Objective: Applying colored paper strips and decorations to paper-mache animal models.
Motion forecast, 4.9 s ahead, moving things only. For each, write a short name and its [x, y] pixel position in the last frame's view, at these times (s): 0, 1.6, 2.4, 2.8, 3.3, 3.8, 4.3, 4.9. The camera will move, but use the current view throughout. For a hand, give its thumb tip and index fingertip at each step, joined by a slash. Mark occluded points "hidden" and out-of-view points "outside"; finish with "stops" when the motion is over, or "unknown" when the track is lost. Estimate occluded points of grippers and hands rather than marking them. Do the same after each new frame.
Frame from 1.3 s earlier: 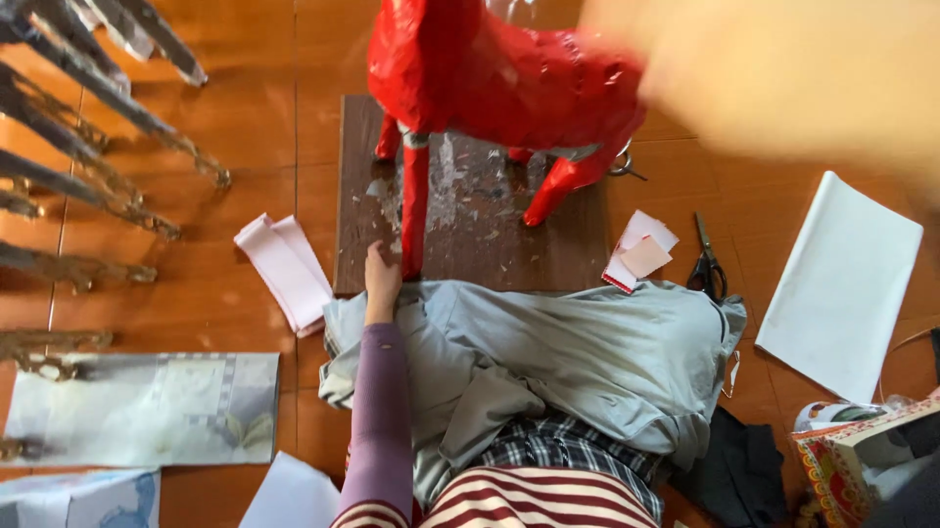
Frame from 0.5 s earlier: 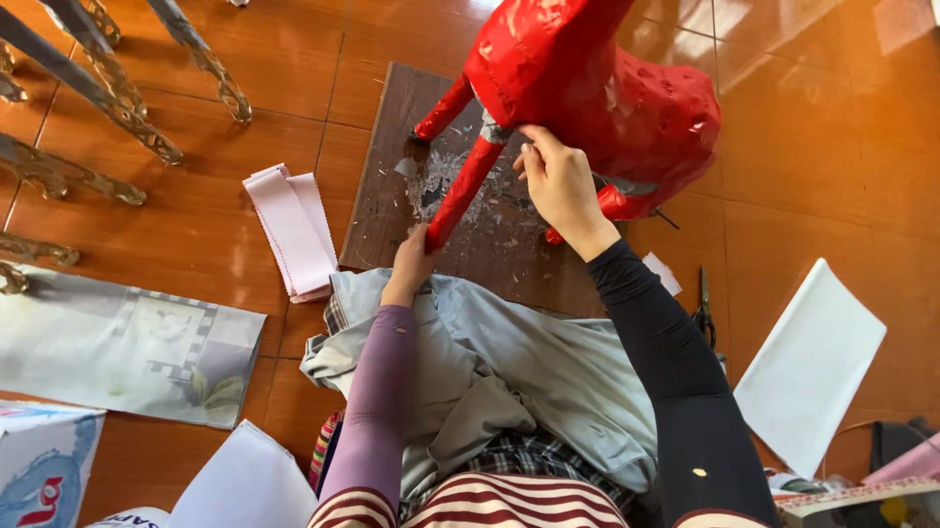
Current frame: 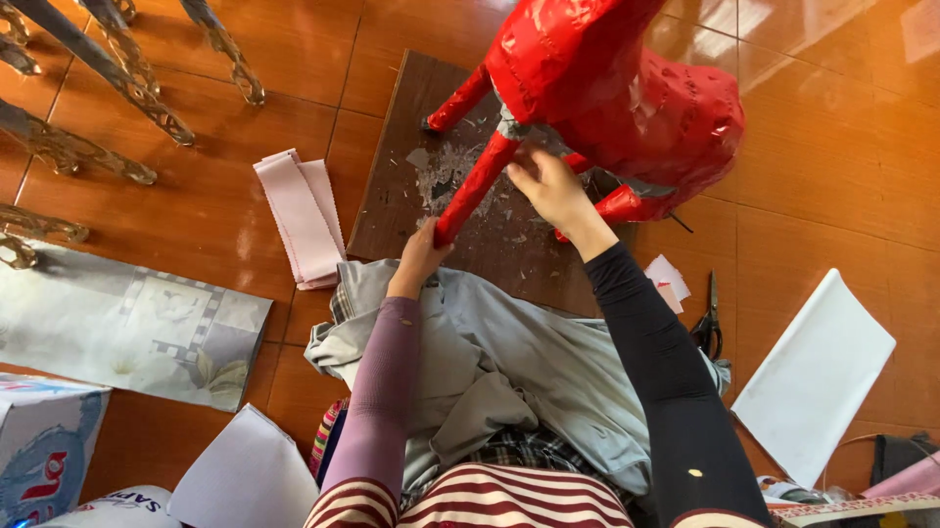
red paper-mache horse: [609, 103] [915, 174] [890, 168] [841, 173] stops
left hand: [453, 245]/[443, 222] [422, 236]/[414, 221] [413, 251]/[406, 240] [415, 248]/[408, 240] [457, 359]/[475, 334] [518, 476]/[514, 469] [507, 449]/[514, 433] [310, 256]/[312, 246]
right hand: [510, 168]/[509, 159] outside [858, 159]/[905, 156] [686, 312]/[682, 312] [654, 336]/[656, 338] [543, 323]/[544, 320] [512, 308]/[513, 302] [522, 294]/[533, 272]

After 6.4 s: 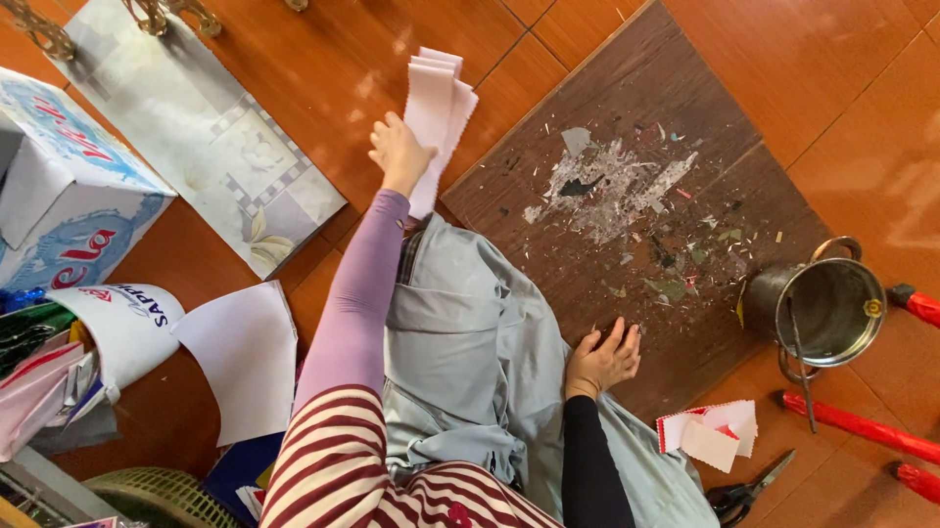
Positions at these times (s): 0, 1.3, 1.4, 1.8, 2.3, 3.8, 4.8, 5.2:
stack of long red-and-white paper strips: [435, 125] [580, 217] [580, 336] [585, 392] [630, 362] outside stops
left hand: [434, 149]/[390, 117] [536, 245]/[559, 211] [542, 317]/[570, 307] [567, 381]/[583, 395] [567, 347]/[577, 318] [510, 460]/[498, 463] [513, 460]/[519, 453] [507, 283]/[514, 274]
right hand: [597, 331]/[622, 317] [588, 331]/[592, 306] [589, 353]/[585, 318] [620, 367]/[628, 354] [585, 389]/[644, 369] [714, 489]/[724, 485] [708, 451]/[700, 457] [702, 457]/[699, 457]

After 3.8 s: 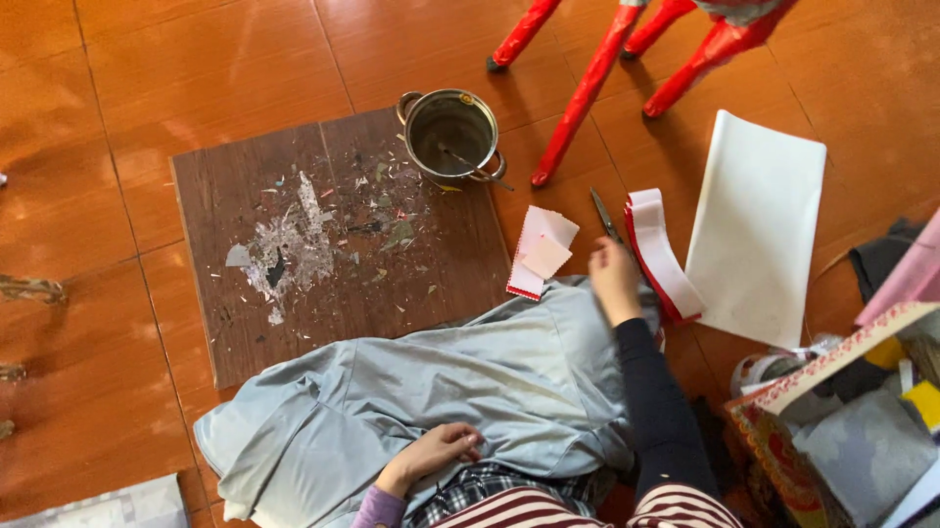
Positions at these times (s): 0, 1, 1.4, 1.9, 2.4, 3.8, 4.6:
green plastic ribbon: hidden outside outside outside outside [612, 388] [624, 388]
left hand: [477, 442]/[485, 451] [479, 439]/[487, 425] [316, 380]/[322, 366] unknown
right hand: [596, 253]/[600, 241] [562, 245]/[568, 252] [566, 251]/[567, 253] [520, 256]/[523, 251] [842, 505]/[872, 504] [591, 382]/[593, 375] [577, 398]/[573, 394]

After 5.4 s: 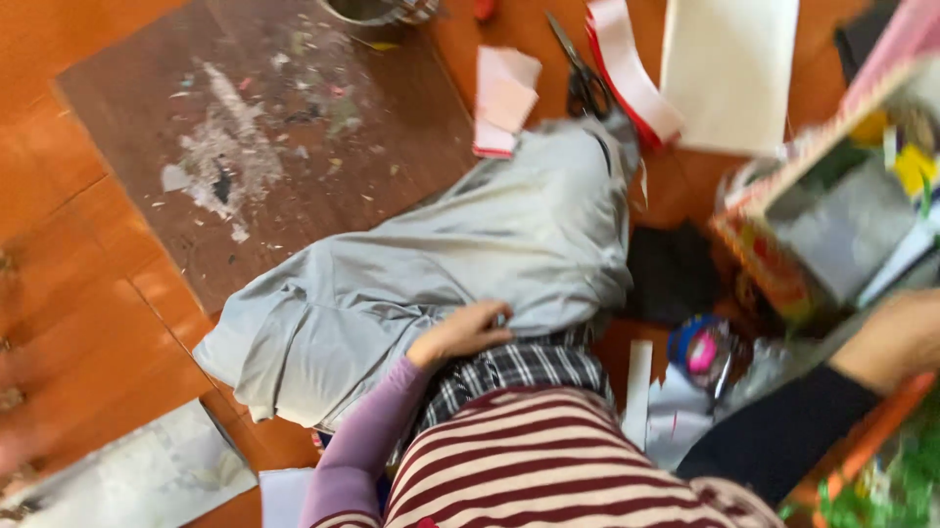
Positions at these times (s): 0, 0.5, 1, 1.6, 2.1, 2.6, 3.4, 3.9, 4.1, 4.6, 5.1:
bamboo horse frame partly covered in grey paper: hidden outside outside outside outside outside [128, 60] [238, 73] [239, 81] [219, 80] [222, 109]
left hand: [510, 337]/[509, 318] [301, 307]/[304, 292] [38, 264]/[1, 277] outside outside outside [160, 243]/[136, 227] [243, 215]/[209, 200] [243, 214]/[211, 196] [236, 211]/[210, 192] [248, 235]/[247, 234]
right hand: [921, 290]/[925, 292] [379, 223]/[366, 203] [371, 183]/[357, 155] [372, 200]/[356, 171] [375, 202]/[359, 174] [370, 192]/[355, 164] [356, 158]/[355, 91] [383, 157]/[384, 126] [391, 153]/[394, 140] [415, 140]/[417, 115] [413, 111]/[420, 94]

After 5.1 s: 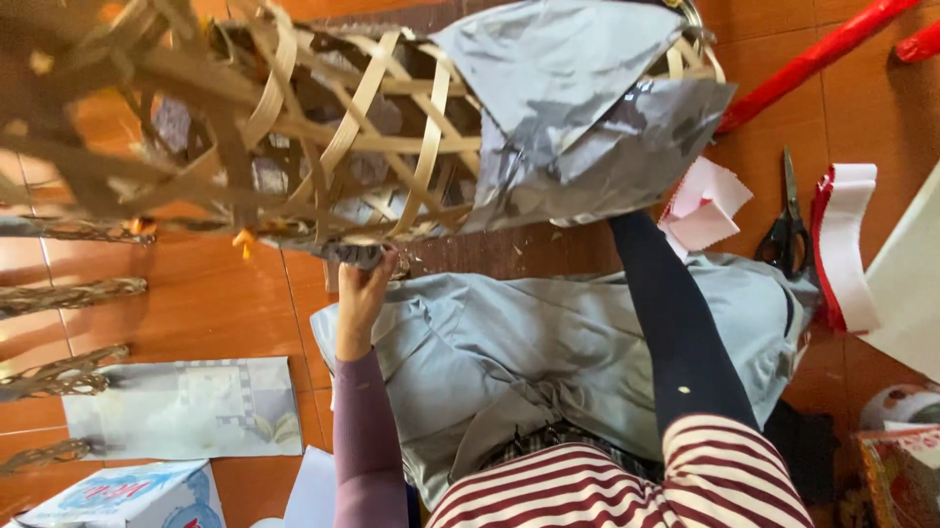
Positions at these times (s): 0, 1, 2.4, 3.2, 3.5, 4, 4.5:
bamboo horse frame partly covered in grey paper: [426, 129] [490, 134] [475, 71] [471, 27] outside [313, 52] [367, 132]
left hand: [389, 254]/[387, 251] [325, 174]/[312, 145] [346, 223]/[335, 189] [382, 258]/[373, 247] [252, 257]/[225, 244] [236, 241]/[192, 222] [341, 298]/[324, 285]
right hand: [570, 178]/[582, 163] [559, 229]/[558, 205] [522, 202]/[557, 156] [520, 218]/[546, 188] [445, 251]/[461, 213] [396, 246]/[405, 220] [432, 457]/[403, 434]

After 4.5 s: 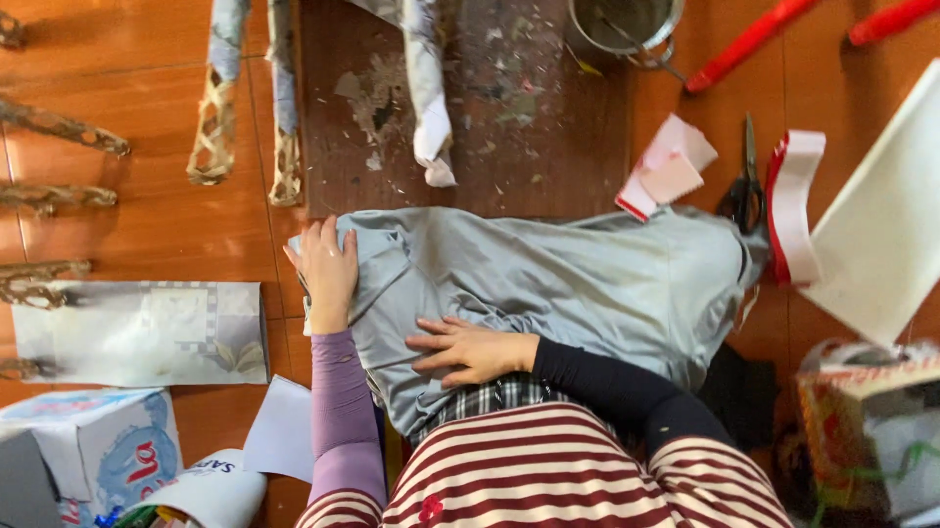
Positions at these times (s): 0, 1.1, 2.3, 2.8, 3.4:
black paper piece: [739, 390] [739, 390] [580, 272] [473, 262] [467, 229]
left hand: [354, 230]/[336, 217] [557, 359]/[559, 346] [519, 303]/[526, 310] [467, 251]/[483, 256] [452, 237]/[473, 232]
right hand: [444, 385]/[416, 363] [801, 337]/[804, 338] [600, 291]/[595, 291] [467, 234]/[458, 218] [467, 179]/[482, 142]

